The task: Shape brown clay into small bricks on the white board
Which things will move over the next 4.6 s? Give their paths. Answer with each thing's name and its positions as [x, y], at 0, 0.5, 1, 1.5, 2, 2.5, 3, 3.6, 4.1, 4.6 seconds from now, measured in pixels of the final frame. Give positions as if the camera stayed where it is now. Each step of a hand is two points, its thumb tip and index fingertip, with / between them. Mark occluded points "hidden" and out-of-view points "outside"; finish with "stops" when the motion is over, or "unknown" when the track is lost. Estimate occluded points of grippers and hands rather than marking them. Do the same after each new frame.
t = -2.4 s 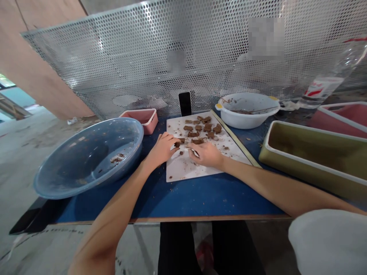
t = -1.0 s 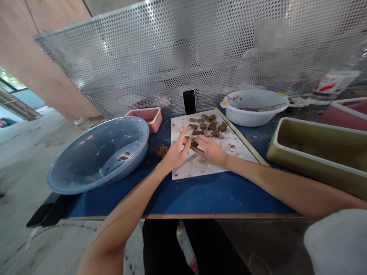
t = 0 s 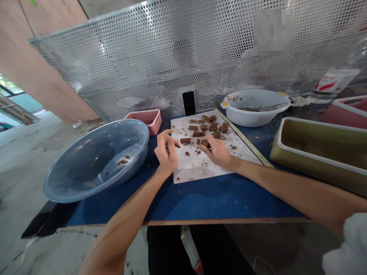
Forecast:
left hand: [171, 138]/[173, 132] [175, 137]/[178, 133] [189, 143]/[184, 134] [185, 142]/[186, 136] [183, 141]/[184, 140] [185, 142]/[185, 139] [175, 138]/[183, 133] [171, 138]/[179, 135] stops
right hand: [199, 145]/[201, 146] [194, 154]/[188, 146] [191, 134]/[189, 135] [187, 145]/[184, 141] [187, 144]/[187, 143] [191, 141]/[194, 141] [195, 138]/[195, 138] [196, 139]/[194, 136] [187, 142]/[189, 138] [186, 143]/[189, 142]

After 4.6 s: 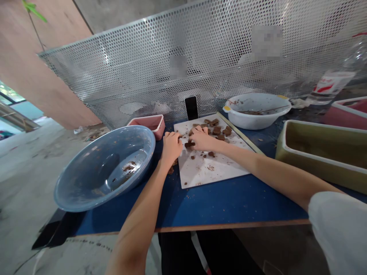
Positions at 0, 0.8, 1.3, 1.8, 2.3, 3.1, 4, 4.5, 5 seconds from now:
small brown clay brick: [190, 144] [210, 167] [211, 169] [211, 169] [211, 169] [208, 169] [210, 173] stops
left hand: [177, 140]/[182, 138] [179, 140]/[184, 138] [180, 138]/[187, 135] [198, 157]/[201, 156] [212, 173]/[208, 163] [211, 171]/[208, 160] [214, 182]/[215, 162] [206, 167]/[210, 155] [201, 163]/[206, 153]
right hand: [190, 147]/[193, 146] [209, 170]/[210, 168] [213, 175]/[210, 169] unknown

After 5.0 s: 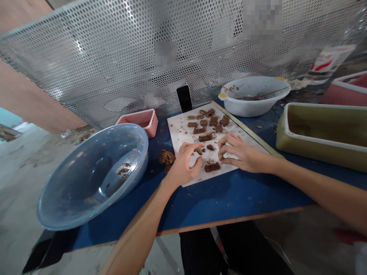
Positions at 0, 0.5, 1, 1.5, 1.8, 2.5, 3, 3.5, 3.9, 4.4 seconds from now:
left hand: [199, 158]/[204, 147] [199, 158]/[205, 147] [199, 158]/[205, 149] [201, 159]/[207, 151] [201, 159]/[207, 151] [202, 160]/[208, 152] [203, 161]/[209, 152] [203, 162]/[210, 162] [207, 171]/[217, 173] [207, 171]/[218, 172]
right hand: [220, 161]/[221, 160] [221, 159]/[222, 160] [222, 160]/[220, 159] [224, 166]/[220, 163] [224, 168]/[221, 168] [223, 166]/[218, 167] [224, 164]/[218, 168] [225, 165]/[220, 165] stops

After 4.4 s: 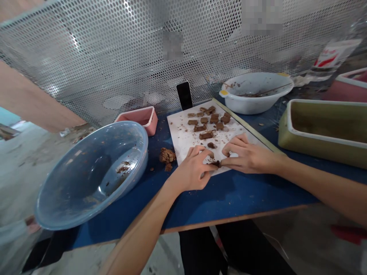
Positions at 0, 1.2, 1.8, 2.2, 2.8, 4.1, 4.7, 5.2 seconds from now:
left hand: [208, 169]/[219, 171] [208, 168]/[220, 168] [208, 167]/[220, 168] [209, 168]/[220, 170] [209, 168]/[220, 170] [204, 163]/[213, 163] [204, 161]/[212, 162] [200, 158]/[211, 158]
right hand: [225, 162]/[222, 164] [224, 163]/[222, 164] [224, 164]/[222, 165] [223, 164]/[221, 164] [224, 164]/[221, 164] [225, 163]/[220, 164] [225, 163]/[220, 164] [217, 170]/[214, 161]

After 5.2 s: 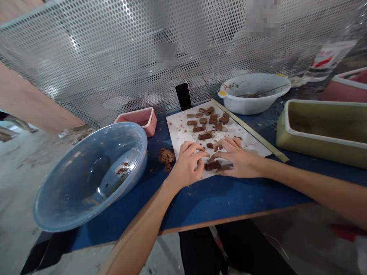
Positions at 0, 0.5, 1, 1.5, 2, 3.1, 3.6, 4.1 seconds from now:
small brown clay brick: [212, 165] [212, 165] [213, 165] [214, 166] [214, 167] [217, 170] [218, 170] [219, 172]
right hand: [216, 170]/[213, 161] [215, 173]/[213, 165] [214, 174]/[211, 167] [214, 173]/[212, 168] [216, 173]/[215, 168] stops

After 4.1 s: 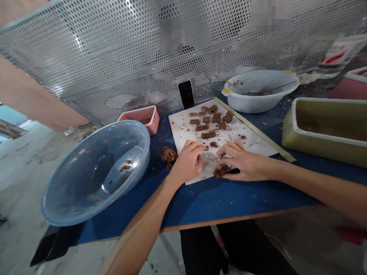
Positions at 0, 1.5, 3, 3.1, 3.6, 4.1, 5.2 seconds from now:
small brown clay brick: [222, 171] [230, 156] [230, 165] [230, 165] [223, 163] [215, 156] [217, 155]
left hand: [199, 156]/[209, 152] [219, 167]/[217, 149] [222, 169]/[224, 162] [222, 169]/[223, 161] [220, 166]/[218, 158] [215, 160]/[212, 152] [216, 162]/[212, 150]
right hand: [222, 174]/[219, 169] [231, 158]/[235, 162] [230, 165]/[230, 170] [229, 162]/[229, 169] [225, 152]/[220, 155] [219, 162]/[218, 151] [219, 158]/[218, 152]

